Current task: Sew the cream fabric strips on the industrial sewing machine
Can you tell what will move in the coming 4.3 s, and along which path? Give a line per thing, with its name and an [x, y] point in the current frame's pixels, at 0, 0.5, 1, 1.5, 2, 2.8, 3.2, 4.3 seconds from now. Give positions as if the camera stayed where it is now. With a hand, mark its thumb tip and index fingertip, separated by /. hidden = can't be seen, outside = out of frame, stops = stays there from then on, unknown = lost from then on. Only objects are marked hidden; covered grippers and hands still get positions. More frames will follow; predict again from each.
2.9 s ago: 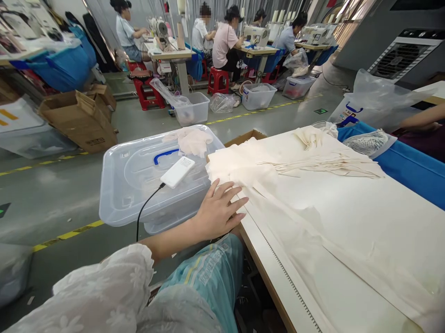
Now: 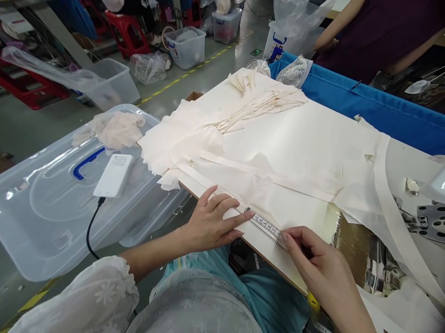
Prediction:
white and yellow measuring tape: [273, 232] [271, 230] [287, 242] [297, 244] [322, 266] [344, 283] [320, 267] [396, 327]
left hand: [243, 232]/[253, 213] [242, 226]/[251, 211] [240, 220]/[250, 210] [265, 249]/[296, 239] [298, 276]/[316, 257] [301, 276]/[315, 261] outside/[396, 321] outside/[381, 316]
right hand: [283, 233]/[281, 241] [279, 233]/[279, 239] [305, 249]/[302, 249] [301, 246]/[297, 245] [330, 267]/[323, 267] [377, 303]/[365, 301] [376, 302]/[366, 299] outside

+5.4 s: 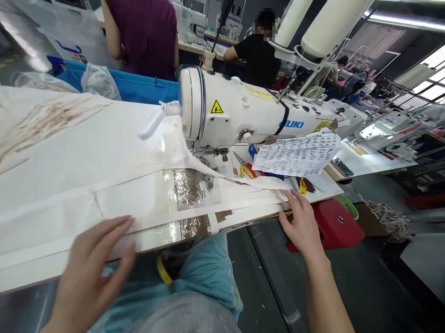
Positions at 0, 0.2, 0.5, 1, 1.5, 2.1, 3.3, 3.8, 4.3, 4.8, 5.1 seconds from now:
cream fabric piece with elastic bands: [175, 157] [177, 158] [178, 159] [179, 157] [175, 161] [175, 162] [157, 157] [159, 159] [172, 183] [170, 182] [168, 184]
right hand: [282, 210]/[283, 193] [281, 205]/[279, 186] [281, 204]/[275, 198] [292, 205]/[289, 195] [277, 211]/[272, 199] [199, 230]/[193, 218] [183, 189]/[173, 179] [177, 198]/[168, 184] [191, 190]/[197, 197] stops

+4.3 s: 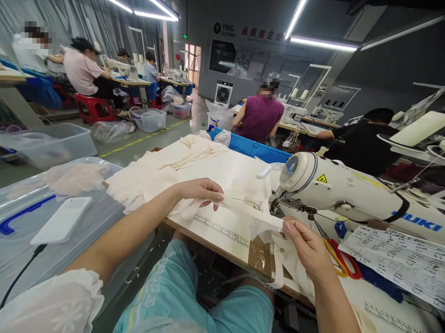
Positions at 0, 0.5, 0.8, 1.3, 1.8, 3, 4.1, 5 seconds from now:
cream fabric piece with elastic bands: [250, 213] [247, 211] [244, 212] [243, 213] [241, 214] [254, 190] [244, 190] [246, 204]
left hand: [224, 200]/[219, 206] [225, 200]/[217, 204] [222, 201]/[217, 205] [200, 202]/[200, 203] [196, 203]/[196, 203] [232, 157]/[235, 152] [260, 210]/[261, 234] [252, 192]/[252, 190]
right hand: [285, 222]/[281, 232] [279, 224]/[275, 232] [276, 225]/[273, 233] [291, 231]/[290, 234] unknown

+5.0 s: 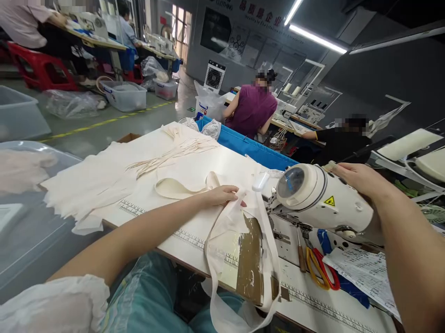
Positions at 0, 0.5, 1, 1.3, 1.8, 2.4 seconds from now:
cream fabric piece with elastic bands: [236, 215] [235, 220] [226, 209] [228, 219] [221, 225] [225, 219]
left hand: [244, 201]/[243, 198] [241, 207]/[249, 198] [218, 173]/[221, 164] [234, 188]/[230, 191] [252, 204]/[255, 205] [259, 204]/[260, 198]

